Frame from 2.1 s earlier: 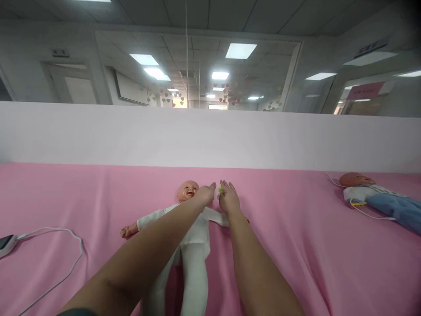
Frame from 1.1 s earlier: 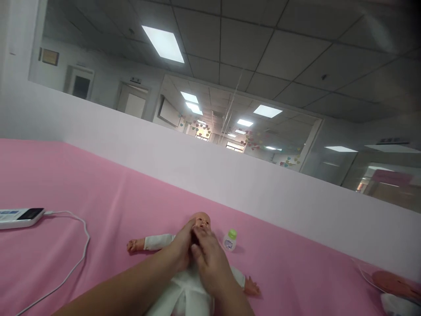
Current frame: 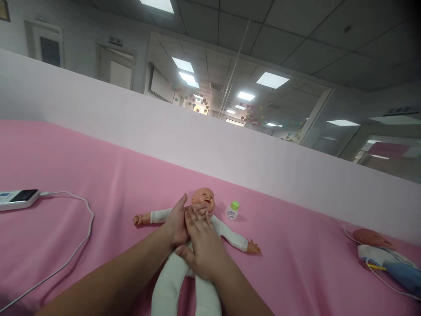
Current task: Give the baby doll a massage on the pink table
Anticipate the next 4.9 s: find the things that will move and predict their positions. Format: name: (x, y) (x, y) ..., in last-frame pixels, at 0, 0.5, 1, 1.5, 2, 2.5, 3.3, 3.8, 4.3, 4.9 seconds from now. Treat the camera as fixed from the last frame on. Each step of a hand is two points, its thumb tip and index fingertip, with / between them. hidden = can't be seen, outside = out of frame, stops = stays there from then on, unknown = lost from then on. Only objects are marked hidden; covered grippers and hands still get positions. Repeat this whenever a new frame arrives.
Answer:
left hand: (189, 194)/(206, 204) (178, 189)/(196, 196) (192, 196)/(212, 203) (182, 192)/(200, 199) (188, 193)/(207, 202) unknown
right hand: (174, 249)/(185, 212) (170, 255)/(182, 215) (182, 236)/(193, 207) (172, 252)/(182, 214) (186, 234)/(196, 209) (199, 245)/(189, 236) (212, 230)/(212, 217) unknown

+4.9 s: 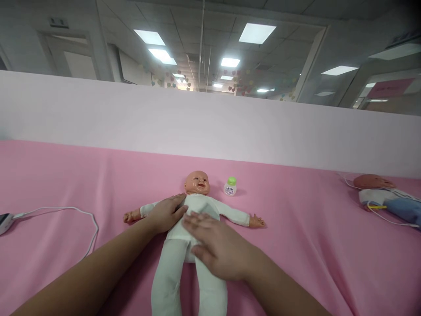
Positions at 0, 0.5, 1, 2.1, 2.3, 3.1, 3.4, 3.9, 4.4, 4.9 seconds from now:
left hand: (188, 206)/(189, 196) (188, 207)/(187, 194) (188, 206)/(188, 194) (189, 216)/(197, 205) (196, 242)/(212, 236) (183, 201)/(186, 197) (183, 202)/(186, 199) (184, 202)/(186, 201) (183, 207)/(187, 200) (206, 263)/(224, 246)
right hand: (194, 249)/(182, 220) (191, 227)/(198, 201) (210, 221)/(206, 201) (208, 219)/(205, 209) (208, 219)/(205, 209) (209, 219)/(204, 208) (193, 250)/(180, 233) (188, 232)/(188, 209) (212, 209)/(218, 201) (211, 209)/(217, 203)

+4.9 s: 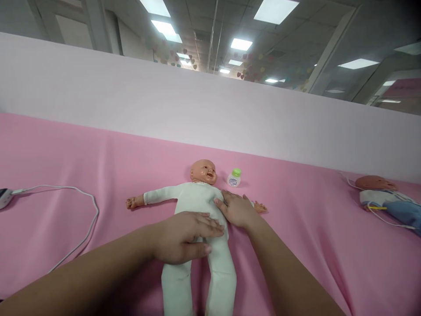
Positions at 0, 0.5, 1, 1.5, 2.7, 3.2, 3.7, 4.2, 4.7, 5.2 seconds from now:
baby doll in white outfit: (201, 211) (201, 211) (201, 211) (201, 211) (197, 207) (195, 202) stops
left hand: (212, 251)/(230, 236) (196, 196)/(197, 184) (191, 192)/(192, 184) (190, 192)/(191, 186) (156, 185)/(151, 186) (149, 183)/(144, 176) unknown
right hand: (215, 199)/(220, 193) (214, 203)/(219, 192) (194, 227)/(181, 224) (208, 200)/(216, 188) (240, 201)/(248, 202) (248, 206)/(251, 193) (247, 189)/(248, 185) (245, 185)/(243, 187) (247, 185)/(247, 188) (248, 185)/(248, 180)

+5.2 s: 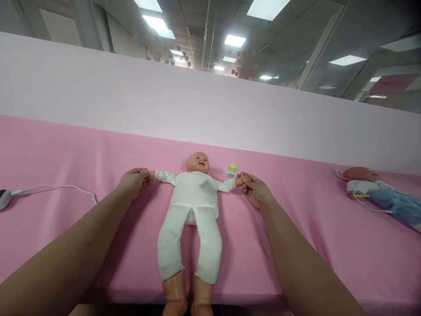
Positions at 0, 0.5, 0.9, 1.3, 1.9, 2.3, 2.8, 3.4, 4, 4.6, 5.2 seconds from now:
right hand: (243, 178)/(243, 174) (245, 173)/(239, 178) (241, 179)/(241, 177) (239, 181)/(240, 182) (240, 180)/(240, 181) (240, 184)/(242, 181) (240, 178)/(242, 183) (241, 183)/(241, 179) (240, 180)/(241, 184) (241, 185)/(238, 180) (241, 181)/(241, 186)

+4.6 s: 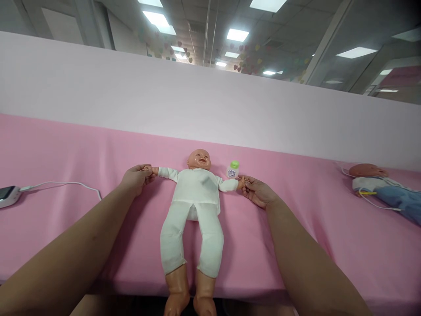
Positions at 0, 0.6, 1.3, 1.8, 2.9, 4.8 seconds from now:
left hand: (154, 172)/(151, 167) (153, 167)/(151, 169) (154, 171)/(153, 168) (151, 166)/(150, 171) (165, 167)/(163, 170) (159, 170)/(156, 170)
right hand: (243, 182)/(240, 176) (243, 178)/(243, 183) (243, 183)/(241, 178) (241, 175)/(243, 183) (235, 177)/(236, 180) (237, 178)/(240, 180)

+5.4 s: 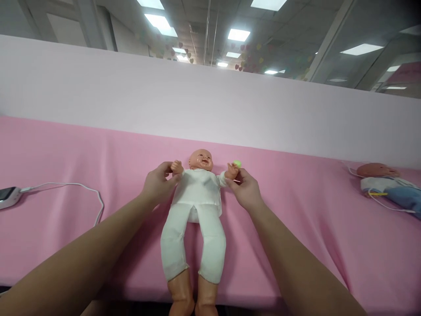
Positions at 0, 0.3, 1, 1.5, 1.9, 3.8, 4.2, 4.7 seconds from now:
left hand: (180, 175)/(177, 170) (189, 185)/(191, 180) unknown
right hand: (227, 180)/(228, 171) (215, 194)/(207, 184) (239, 172)/(243, 168) (240, 179)/(240, 177) (236, 175)/(243, 166) (238, 174)/(243, 171) (215, 195)/(209, 185) (230, 177)/(233, 170)

